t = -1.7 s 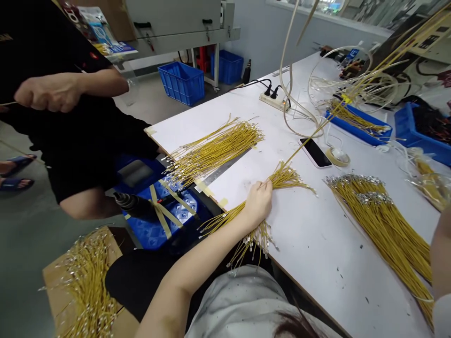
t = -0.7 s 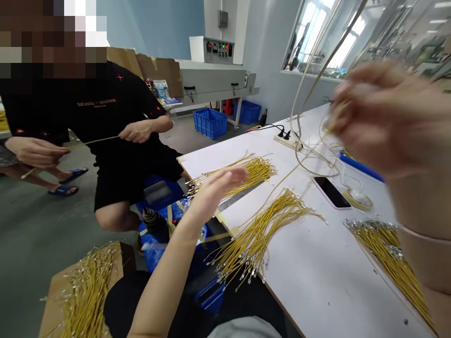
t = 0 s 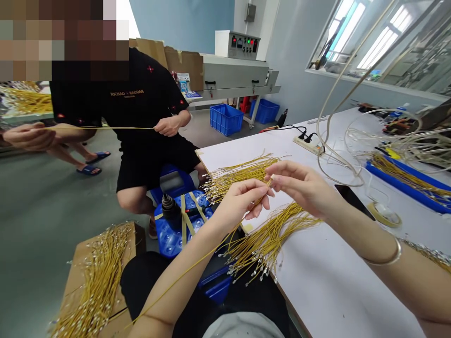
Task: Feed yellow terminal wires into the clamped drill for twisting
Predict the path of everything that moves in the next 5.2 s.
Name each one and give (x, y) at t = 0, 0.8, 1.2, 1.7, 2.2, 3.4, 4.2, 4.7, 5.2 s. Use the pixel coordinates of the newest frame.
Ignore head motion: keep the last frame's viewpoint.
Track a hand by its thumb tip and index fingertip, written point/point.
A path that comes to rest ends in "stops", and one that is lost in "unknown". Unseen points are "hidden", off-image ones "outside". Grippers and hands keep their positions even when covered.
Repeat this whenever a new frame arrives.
yellow terminal wire: (195, 265) (289, 189) (263, 190) (260, 190) (262, 190) (260, 187) (260, 190) stops
left hand: (271, 190)/(273, 197) (245, 227)/(242, 234) (230, 219)/(232, 218) (225, 211)/(228, 214) (226, 210)/(227, 214) (230, 206)/(226, 213) stops
right hand: (273, 179)/(268, 176) (328, 154)/(330, 160) (295, 164)/(299, 165) unknown

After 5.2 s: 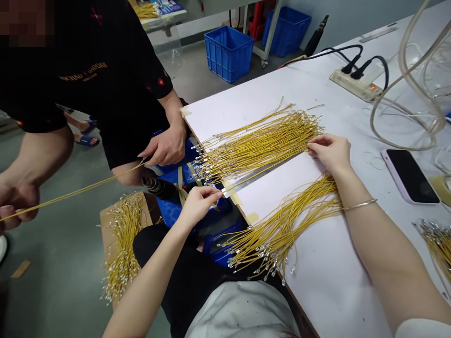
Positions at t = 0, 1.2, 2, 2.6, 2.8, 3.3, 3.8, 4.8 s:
yellow terminal wire: (266, 169) (269, 167) (265, 168) (205, 174) (192, 168) (191, 158) stops
left hand: (224, 194)/(222, 198) (223, 194)/(225, 198) (208, 197)/(212, 202) (144, 219)/(150, 221) (131, 211)/(136, 213) (135, 189)/(141, 191) (134, 187)/(142, 188) (131, 184)/(141, 183)
right hand: (308, 145)/(308, 143) (308, 146)/(309, 144) (306, 139)/(310, 135) (250, 142)/(252, 139) (241, 140)/(241, 137) (236, 134)/(236, 132) (237, 133)/(236, 132) (239, 135)/(244, 137)

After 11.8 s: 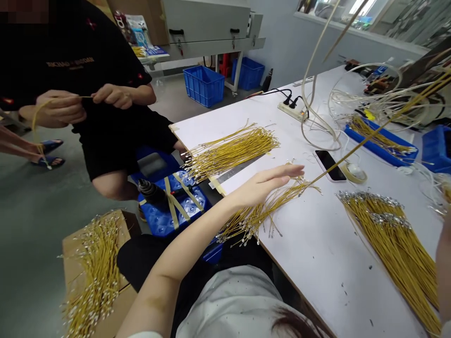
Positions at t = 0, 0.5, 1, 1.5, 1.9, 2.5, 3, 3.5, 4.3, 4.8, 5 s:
yellow terminal wire: hidden (239, 145) (192, 157) (199, 163) (231, 164) (243, 162) (244, 162) (245, 162) (244, 164) stops
left hand: (291, 179)/(308, 172) (199, 204)/(211, 196) (152, 215)/(162, 213) (151, 209)/(160, 202) (190, 196)/(198, 192) (206, 187)/(211, 181) (210, 187)/(205, 185) (209, 187)/(210, 186) (209, 187)/(207, 186) (210, 186)/(209, 189) (210, 186)/(209, 190)

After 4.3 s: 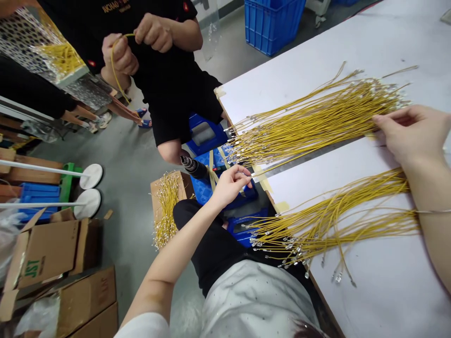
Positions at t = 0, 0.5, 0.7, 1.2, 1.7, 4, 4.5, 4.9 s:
yellow terminal wire: (314, 150) (307, 151) (307, 152) (309, 151) (312, 148) (221, 138) (227, 135) (225, 136)
left hand: (252, 178)/(249, 176) (253, 177)/(252, 180) (253, 177)/(251, 180) (251, 178)/(252, 181) (251, 177)/(253, 181) (178, 165)/(179, 166) (179, 163)/(180, 165) (174, 162)/(177, 165)

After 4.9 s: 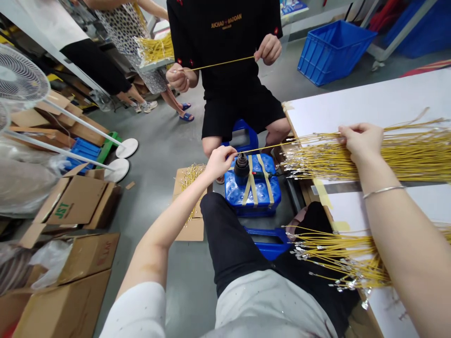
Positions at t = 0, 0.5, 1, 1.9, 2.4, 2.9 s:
yellow terminal wire: (289, 144) (288, 145) (291, 143) (378, 137) outside outside
left hand: (235, 153)/(237, 156) (234, 155)/(238, 155) (235, 154)/(238, 154) (276, 152)/(278, 154) (352, 170)/(409, 169) (343, 169)/(355, 163)
right hand: (338, 130)/(341, 131) (337, 136)/(341, 132) (343, 136)/(347, 131) outside unknown

